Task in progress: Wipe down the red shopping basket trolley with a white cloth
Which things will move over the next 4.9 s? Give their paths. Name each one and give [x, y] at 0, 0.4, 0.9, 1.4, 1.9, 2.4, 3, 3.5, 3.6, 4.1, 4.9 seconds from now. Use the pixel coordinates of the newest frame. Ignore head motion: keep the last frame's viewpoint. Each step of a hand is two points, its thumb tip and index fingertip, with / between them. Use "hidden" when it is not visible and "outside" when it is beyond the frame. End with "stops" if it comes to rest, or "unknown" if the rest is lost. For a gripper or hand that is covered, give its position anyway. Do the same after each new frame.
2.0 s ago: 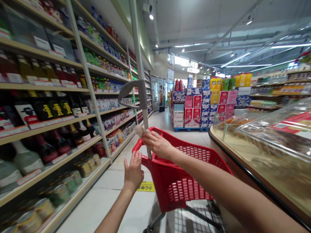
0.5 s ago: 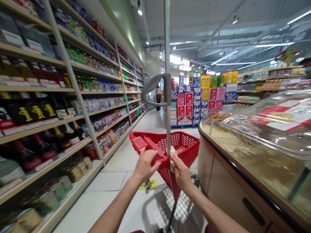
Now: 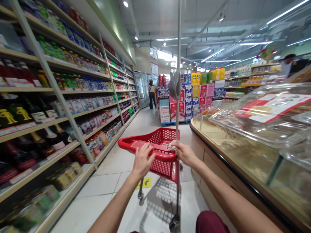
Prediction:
red shopping basket trolley: [156, 152] [156, 153] [158, 152] [159, 152] [161, 152] [161, 153] [161, 151] [161, 152] [161, 152] [163, 151] [160, 155]
white cloth: [173, 145] [170, 146] [158, 144] [140, 143] [152, 142] [151, 142] [147, 142] [172, 143] [170, 143] [148, 144] [171, 151]
left hand: [153, 153]/[153, 148] [150, 153]/[148, 145] [155, 147]/[155, 138] [145, 152]/[147, 143] [144, 155]/[149, 147] [146, 153]/[151, 146] [153, 147]/[156, 141] [166, 153]/[170, 145] [163, 153]/[168, 145] [147, 145]/[150, 141] [166, 153]/[170, 147]
right hand: [179, 149]/[170, 146] [174, 151]/[167, 146] [159, 146]/[158, 135] [174, 147]/[171, 139] [181, 149]/[177, 141] [183, 149]/[179, 141] [183, 149]/[182, 139] [184, 145]/[182, 136] [185, 144]/[184, 135] [182, 143]/[181, 135] [192, 142]/[190, 133]

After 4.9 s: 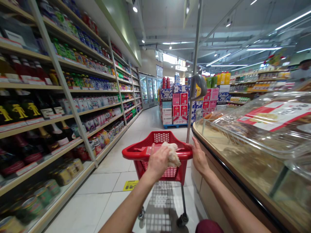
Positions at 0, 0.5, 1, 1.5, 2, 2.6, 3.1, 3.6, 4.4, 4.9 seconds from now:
white cloth: [172, 154] [135, 151] [161, 147] [141, 144] [139, 146] [152, 142] [170, 149] [181, 146] [169, 148] [176, 153]
left hand: [166, 155]/[170, 150] [134, 151]/[137, 146] [157, 157]/[161, 150] [140, 154]/[144, 148] [136, 153]/[140, 146] [153, 150]/[156, 144] [168, 155]/[164, 140] [155, 160]/[154, 146] [159, 157]/[157, 147] [161, 157]/[159, 148]
right hand: [192, 146]/[191, 137] [179, 153]/[177, 142] [183, 154]/[180, 143] [186, 154]/[184, 143] [188, 153]/[185, 143] [190, 153]/[188, 142] [172, 154]/[170, 143] [186, 147]/[180, 146] [174, 158]/[167, 151] [177, 162]/[175, 150]

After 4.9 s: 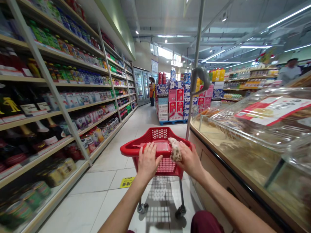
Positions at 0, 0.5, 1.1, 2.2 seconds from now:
white cloth: [175, 150] [160, 152] [178, 152] [176, 146]
right hand: [176, 159]/[174, 147] [165, 160]/[162, 140] [179, 157]/[176, 146] [175, 151]/[173, 149]

